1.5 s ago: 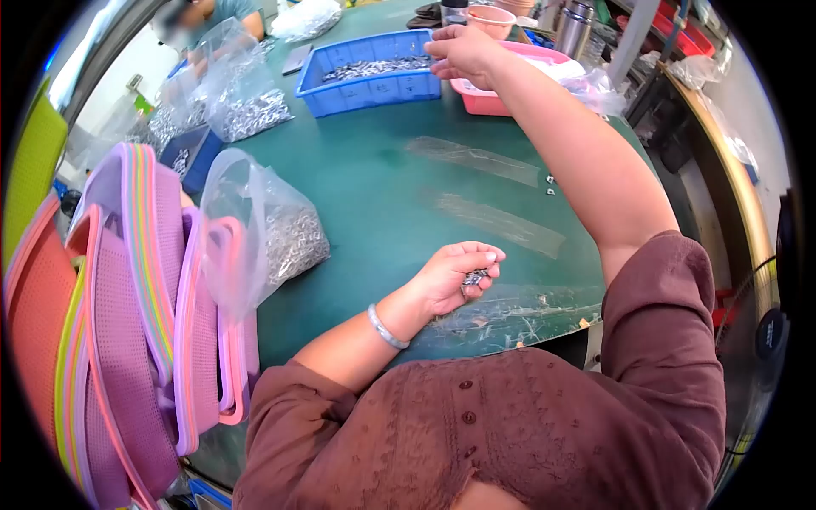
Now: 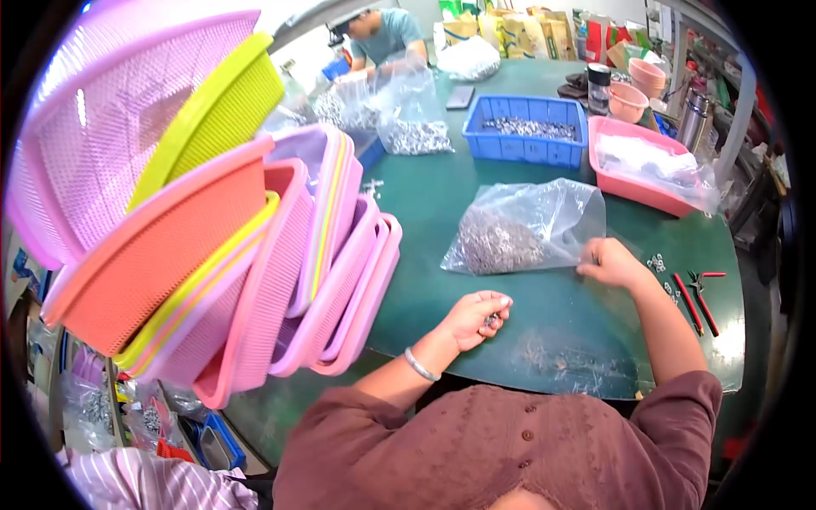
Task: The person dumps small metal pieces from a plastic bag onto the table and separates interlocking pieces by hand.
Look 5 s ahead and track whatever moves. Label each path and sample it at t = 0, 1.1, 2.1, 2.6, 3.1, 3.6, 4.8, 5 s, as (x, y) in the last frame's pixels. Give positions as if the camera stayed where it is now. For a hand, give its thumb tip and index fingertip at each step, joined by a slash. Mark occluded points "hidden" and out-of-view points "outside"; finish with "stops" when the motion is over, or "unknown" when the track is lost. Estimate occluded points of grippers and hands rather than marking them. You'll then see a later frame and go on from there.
handful of small metal pieces: (491, 319) hidden hidden hidden hidden hidden (467, 319) (467, 319)
left hand: (504, 300)/(507, 303) (499, 316)/(495, 309) (498, 316)/(495, 314) (502, 317)/(499, 315) (502, 322)/(499, 321) (484, 317)/(486, 310) (483, 208)/(485, 211) (490, 199)/(492, 203)
right hand: (581, 273)/(586, 262) (665, 355)/(676, 333) (617, 367)/(621, 357) (623, 368)/(628, 359) (626, 362)/(631, 355) (614, 260)/(608, 250) (514, 273)/(502, 226) (509, 265)/(510, 211)

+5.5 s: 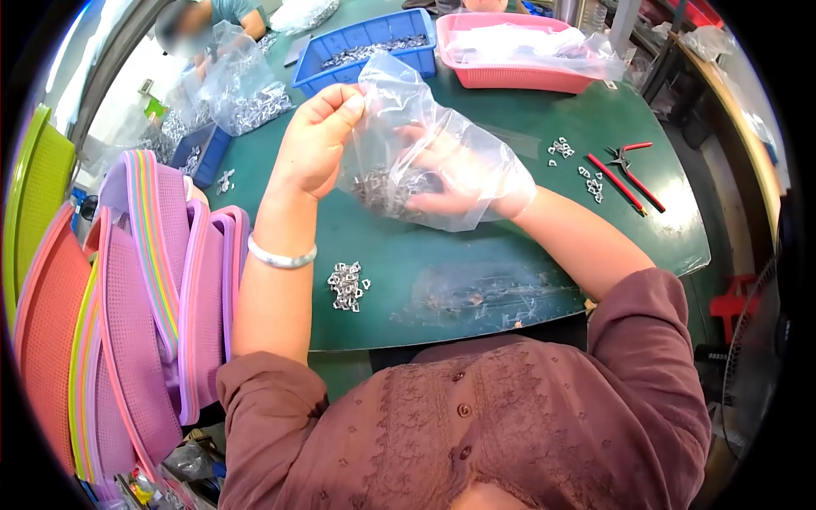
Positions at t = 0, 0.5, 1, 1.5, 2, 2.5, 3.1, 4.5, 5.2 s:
clear plastic bag: (427, 150) (425, 156) (440, 153) (444, 156) (444, 135) (380, 134) (348, 137) (343, 118) (311, 176)
large heap of small metal pieces: (393, 190) (411, 191) (434, 189) (438, 203) (478, 213) (487, 234) (462, 234) (437, 221) (437, 221)
left hand: (358, 99)/(366, 107) (379, 75)/(386, 87) (349, 127)/(354, 135) (376, 120)/(381, 130) (349, 59)/(362, 67) (277, 88)/(287, 92) (252, 113)/(262, 113) (250, 71)/(240, 64) (279, 194)/(275, 160)
right hand: (420, 203)/(406, 162) (428, 200)/(404, 156) (437, 181)/(428, 137) (414, 189)/(398, 167) (462, 202)/(446, 174) (442, 222)/(429, 199) (405, 216)/(388, 194) (423, 187)/(410, 176) (352, 322)/(322, 288)

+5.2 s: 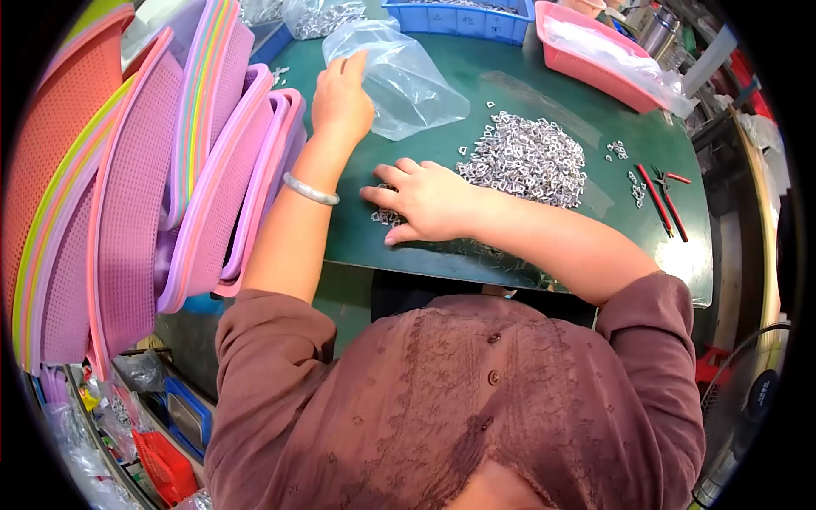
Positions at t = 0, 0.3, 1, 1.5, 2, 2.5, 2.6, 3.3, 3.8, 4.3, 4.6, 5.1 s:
clear plastic bag: (395, 80) (380, 89) (351, 89) (362, 92) stops
handful of small metal pieces: (386, 213) (376, 196) (383, 121) (370, 131) stops
left hand: (354, 87)/(364, 53) (346, 114)/(344, 78) (343, 136)/(344, 105) (374, 191)/(351, 157) (392, 219)/(386, 201) (400, 222)/(394, 209) (397, 221)/(394, 207) (391, 237)/(395, 217) (389, 232)/(396, 215) (379, 238)/(385, 224) (380, 220)/(384, 213) (390, 132)/(392, 124)
right hand: (393, 237)/(372, 192) (381, 219)/(388, 206) (363, 103)/(370, 113) (370, 121)/(379, 116) (419, 216)/(411, 210) (418, 196)/(413, 193) (403, 160)/(396, 156) (438, 235)/(426, 222) (424, 199)/(415, 194) (434, 229)/(423, 213) (440, 248)/(432, 238) (433, 236)/(432, 231)

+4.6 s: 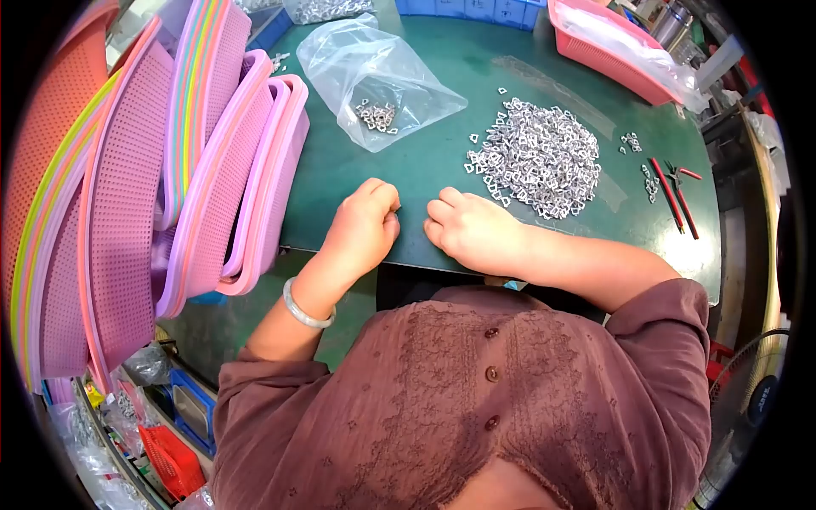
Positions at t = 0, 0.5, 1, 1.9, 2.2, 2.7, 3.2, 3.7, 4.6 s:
left hand: (388, 212)/(392, 205) (398, 118)/(400, 111) (379, 168)/(385, 153) (385, 230)/(389, 222) (371, 208)/(376, 200) (353, 205)/(355, 193) (347, 209)/(350, 199) (394, 103)/(394, 95) (389, 181)/(392, 154)
right hand: (450, 242)/(443, 230) (444, 229)/(443, 223) (409, 106)/(397, 101) (414, 172)/(413, 166) (407, 133)/(398, 125) (383, 221)/(376, 210) (382, 222)/(377, 217) (430, 101)/(415, 88) (493, 194)/(490, 183)

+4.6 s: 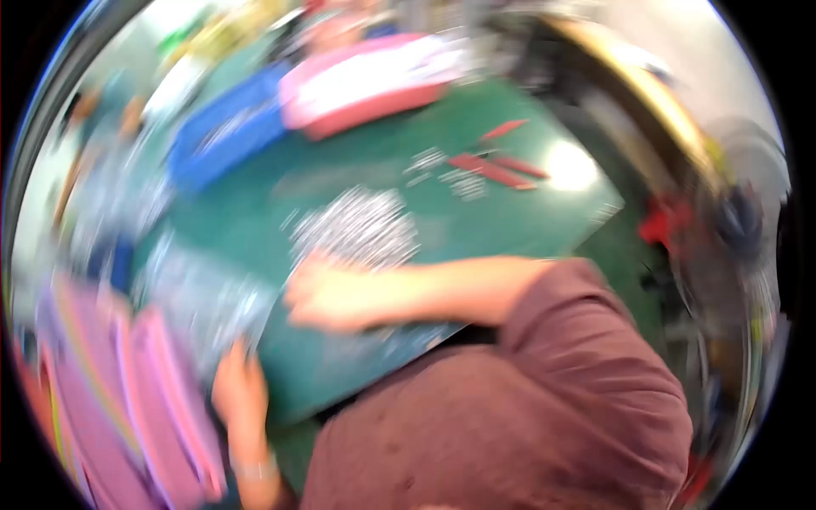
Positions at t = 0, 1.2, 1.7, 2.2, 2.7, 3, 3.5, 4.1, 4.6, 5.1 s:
left hand: (252, 357)/(241, 336) (310, 269)/(307, 262) (314, 258)/(319, 265) (310, 259)/(318, 260) (308, 259)/(317, 259) (306, 260)/(316, 260) (300, 261)/(309, 263) (331, 292)/(324, 289) (337, 301)/(332, 300) (340, 307)/(341, 299)
right hand: (320, 323)/(315, 314) (322, 263)/(310, 258) (323, 247)/(313, 233) (325, 251)/(312, 235) (320, 262)/(310, 246) (320, 259)/(312, 252) (320, 262)/(314, 256) (336, 281)/(328, 280) (356, 280)/(346, 277) (375, 293)/(369, 288)

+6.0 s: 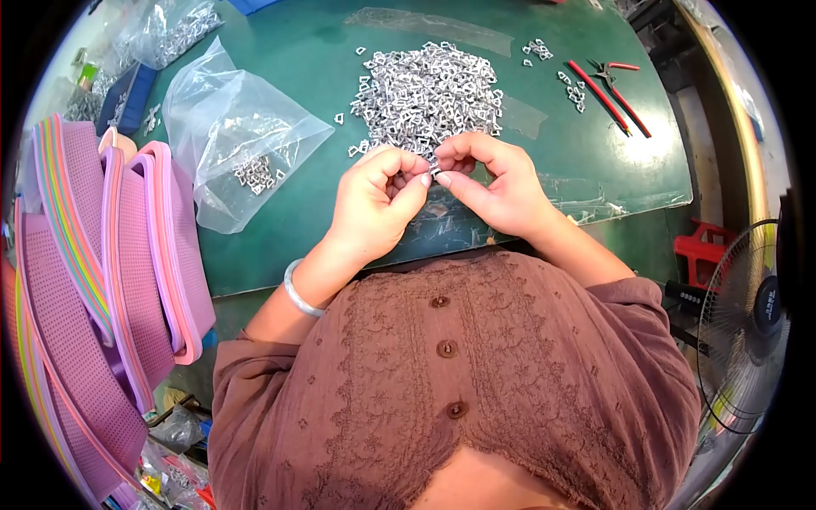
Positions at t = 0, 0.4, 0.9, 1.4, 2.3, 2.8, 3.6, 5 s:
left hand: (424, 180)/(425, 171) (432, 185)/(430, 174) (420, 186)/(413, 183) (422, 176)/(430, 172) (433, 182)/(432, 173) (398, 176)/(394, 177) (435, 183)/(431, 172) (400, 185)/(408, 177)
right hand: (447, 174)/(444, 162) (450, 175)/(448, 168) (459, 167)/(455, 158) (457, 168)/(458, 162) (456, 175)/(457, 168) (449, 176)/(450, 174) (452, 179)/(452, 173) (456, 182)/(455, 179)

